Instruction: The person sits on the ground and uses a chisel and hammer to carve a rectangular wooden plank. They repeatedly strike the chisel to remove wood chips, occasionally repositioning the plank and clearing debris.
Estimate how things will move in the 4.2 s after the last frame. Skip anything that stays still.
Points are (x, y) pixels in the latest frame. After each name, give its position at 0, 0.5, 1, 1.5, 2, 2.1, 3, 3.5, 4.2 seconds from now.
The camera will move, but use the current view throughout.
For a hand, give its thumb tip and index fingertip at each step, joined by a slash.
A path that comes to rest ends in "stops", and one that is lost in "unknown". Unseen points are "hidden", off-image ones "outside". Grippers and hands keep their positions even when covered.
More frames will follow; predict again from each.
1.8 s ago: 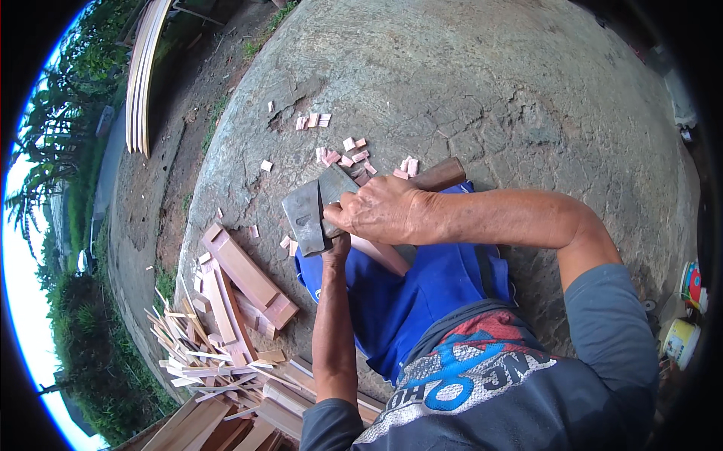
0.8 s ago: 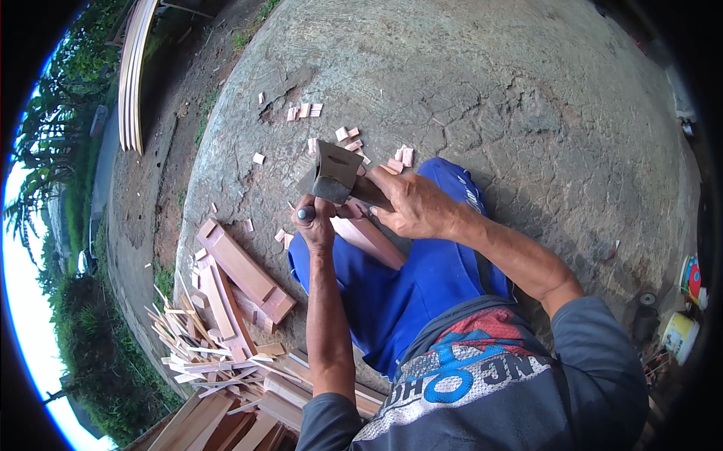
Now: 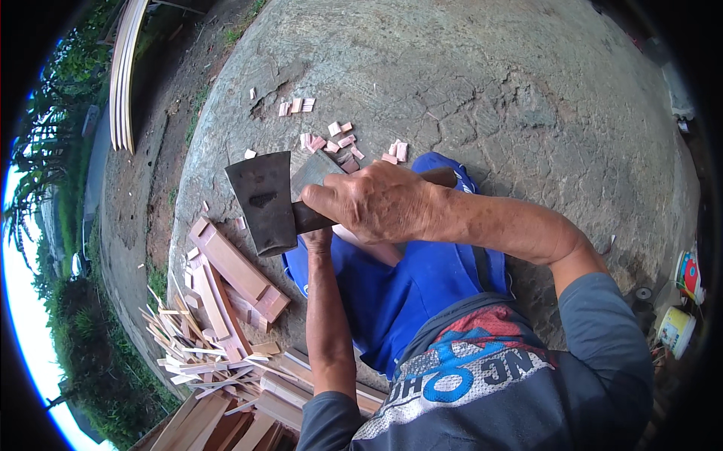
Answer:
wooden-handled hatchet used as hammer: (311, 212) (320, 208) (327, 206) (350, 158) (377, 152) (387, 153) (386, 162) (397, 152) (482, 172)
purple-handled chisel: (319, 229) (314, 214) (309, 196) (303, 173) (344, 148) (355, 149) (358, 158) (409, 163) (394, 172)
left hand: (324, 198)/(320, 191) (328, 199)/(313, 196) (325, 202)/(315, 197) (287, 146)/(298, 157) (356, 224)/(317, 233) (361, 237)/(332, 237) (350, 233)/(330, 235) (412, 168)/(398, 158) (415, 158)/(403, 161)
right hand: (342, 210)/(326, 194) (323, 212)/(313, 203) (340, 207)/(326, 197) (369, 179)/(362, 153) (363, 173)/(363, 153) (374, 171)/(373, 154) (372, 181)/(370, 168) (401, 170)/(394, 163) (471, 181)/(470, 167)

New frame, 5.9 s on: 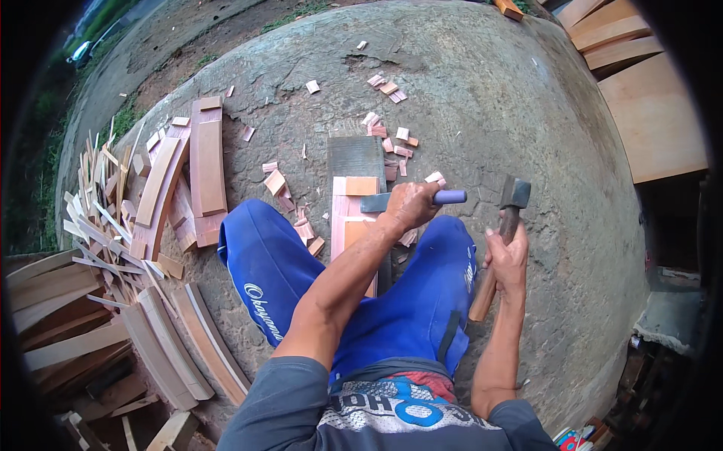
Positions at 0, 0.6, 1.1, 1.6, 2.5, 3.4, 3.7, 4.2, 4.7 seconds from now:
wooden-handled hatchet used as hammer: (508, 228) (497, 245) (500, 229) (487, 225) (501, 227) (471, 239) (500, 231) (429, 186) (418, 197)
purple-handled chisel: (416, 201) (428, 201) (425, 196) (425, 198) (417, 194) (401, 205) (432, 199) (414, 148) (411, 166)
left hand: (441, 202)/(434, 197) (449, 200)/(443, 197) (447, 195)/(441, 192) (448, 198)/(441, 194) (441, 193)/(433, 190) (425, 206)/(422, 201) (456, 196)/(449, 192) (391, 167)/(380, 159) (329, 184)/(329, 177)
right hand: (490, 230)/(498, 214) (480, 249)/(489, 229) (482, 235)/(490, 217) (477, 225)/(485, 211) (483, 231)/(491, 214) (459, 241)/(465, 227) (479, 235)/(487, 219) (409, 187)/(413, 173) (402, 189)/(406, 188)

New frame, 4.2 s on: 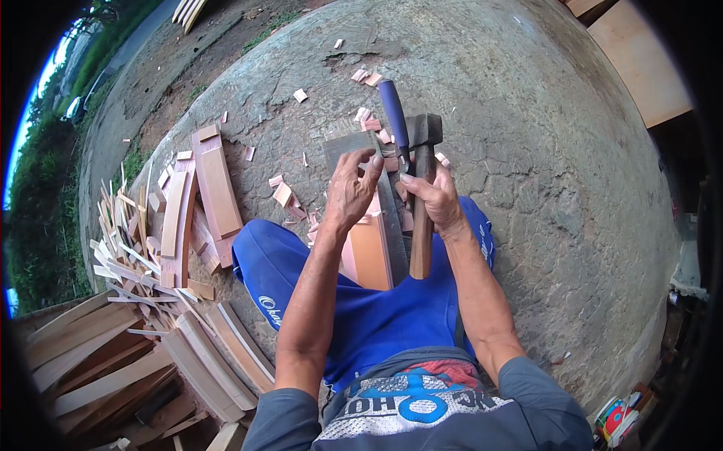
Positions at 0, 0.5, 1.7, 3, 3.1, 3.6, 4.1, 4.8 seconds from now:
wooden-handled hatchet used as hammer: (425, 173) (423, 184) (411, 194) (422, 187) (426, 187) (423, 182) (418, 185) (397, 195)
purple-handled chisel: (401, 138) (410, 155) (393, 169) (411, 163) (412, 160) (409, 158) (405, 162) (381, 168)
notched pinkish wooden plank: (365, 233) (365, 233) (328, 182) (200, 201) stops
rectangular wooden plank with saw cuts: (241, 347) (241, 347) (241, 347) (241, 347) (241, 347) (247, 345) (180, 331) (270, 193)
left hand: (383, 161)/(373, 154) (332, 187)/(331, 181) (337, 176)/(322, 148) (239, 251)/(218, 246) (268, 286)/(248, 278) (274, 351)/(238, 354) (205, 340)/(169, 331) (242, 172)/(266, 150)
right hand: (403, 178)/(407, 162) (405, 179)/(409, 177) (400, 203)/(415, 186) (411, 189)/(427, 178) (411, 184)/(425, 177) (410, 180)/(424, 171) (405, 189)/(422, 179) (383, 199)/(401, 188)

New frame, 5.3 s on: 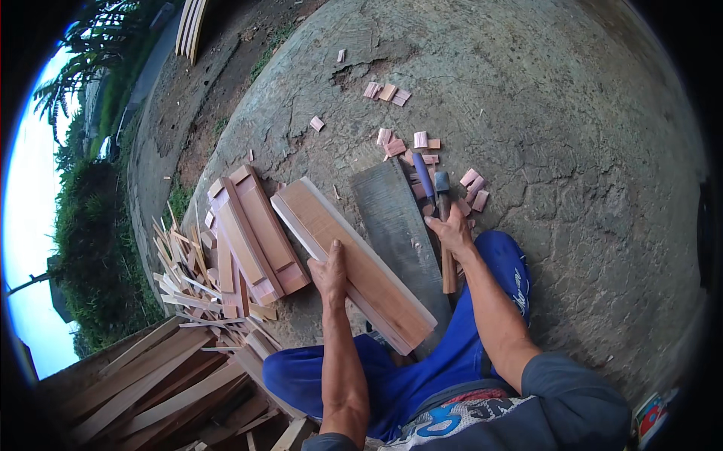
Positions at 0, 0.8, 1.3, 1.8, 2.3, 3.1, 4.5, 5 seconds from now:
wooden-handled hatchet used as hammer: (444, 216) (459, 203) (438, 230) (424, 269) (462, 316) (451, 313) (363, 266) (355, 272)
purple-handled chisel: (428, 188) (440, 173) (398, 206) (314, 258) (329, 250) (349, 254) (352, 251) (357, 250)
rectangular wooden plank with saw cuts: (354, 265) (405, 271) (403, 260) (391, 290) stops
left hand: (340, 241)/(335, 247) (423, 280)/(389, 268) (419, 261)/(383, 253) (315, 241)/(297, 233) (338, 228)/(349, 236) (352, 223)/(360, 244) (370, 219)/(362, 205) (376, 220)/(375, 212)
right hand: (429, 218)/(439, 207) (440, 207)/(445, 194) (416, 240)/(426, 214) (400, 282)/(410, 249) (437, 330)/(448, 302) (429, 331)/(438, 291) (399, 281)/(369, 252) (394, 288)/(366, 267)

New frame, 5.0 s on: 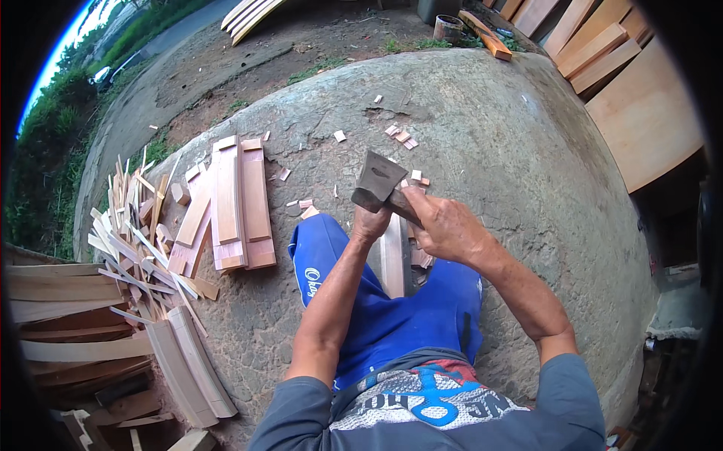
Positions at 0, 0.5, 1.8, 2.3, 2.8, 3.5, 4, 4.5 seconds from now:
wooden-handled hatchet used as hammer: (399, 202) (401, 198) (454, 253) (432, 195) (409, 189) (431, 223) (430, 226) (409, 199)
purple-handled chisel: (369, 216) (374, 209) (362, 201) (366, 196) (370, 208) (366, 198) (365, 203) (369, 222)
left hand: (396, 195)/(396, 189) (396, 195)/(395, 190) (381, 184)/(375, 205) (383, 182)/(375, 200) (393, 185)/(395, 175) (384, 181)/(378, 201) (381, 186)/(379, 204) (390, 191)/(390, 184)
right hand: (422, 222)/(413, 196) (420, 217)/(412, 185) (438, 270)/(440, 240) (434, 219)/(441, 168) (422, 212)/(415, 172) (428, 245)/(431, 205) (425, 247)/(430, 207) (422, 223)/(411, 178)

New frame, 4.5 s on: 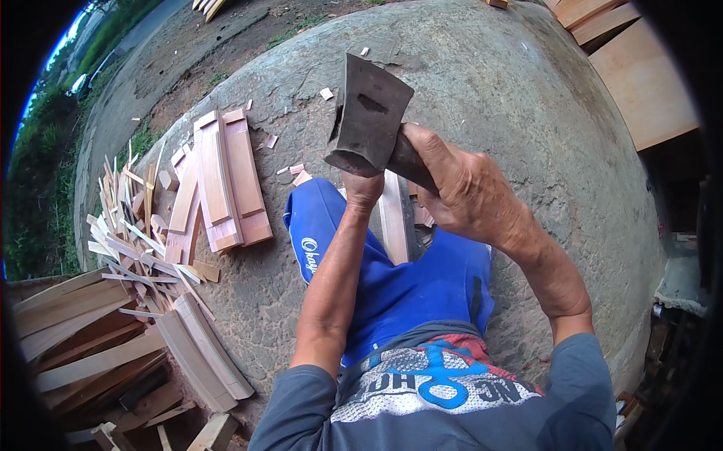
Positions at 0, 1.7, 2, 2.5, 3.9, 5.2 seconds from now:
wooden-handled hatchet used as hammer: (404, 156) (446, 172) (407, 146) (395, 109) (421, 176) (399, 168)
purple-handled chisel: (364, 183) (356, 157) (357, 153) (372, 151) (347, 162) (373, 180)
left hand: (384, 146)/(384, 139) (376, 140)/(371, 160) (381, 138)/(381, 145) (390, 138)/(390, 143) (366, 142)/(363, 163) (393, 156)/(394, 149)
right hand: (421, 183)/(404, 131) (438, 195)/(434, 158) (419, 175)/(405, 128) (409, 144)/(383, 101) (422, 197)/(416, 162) (420, 180)/(403, 145)

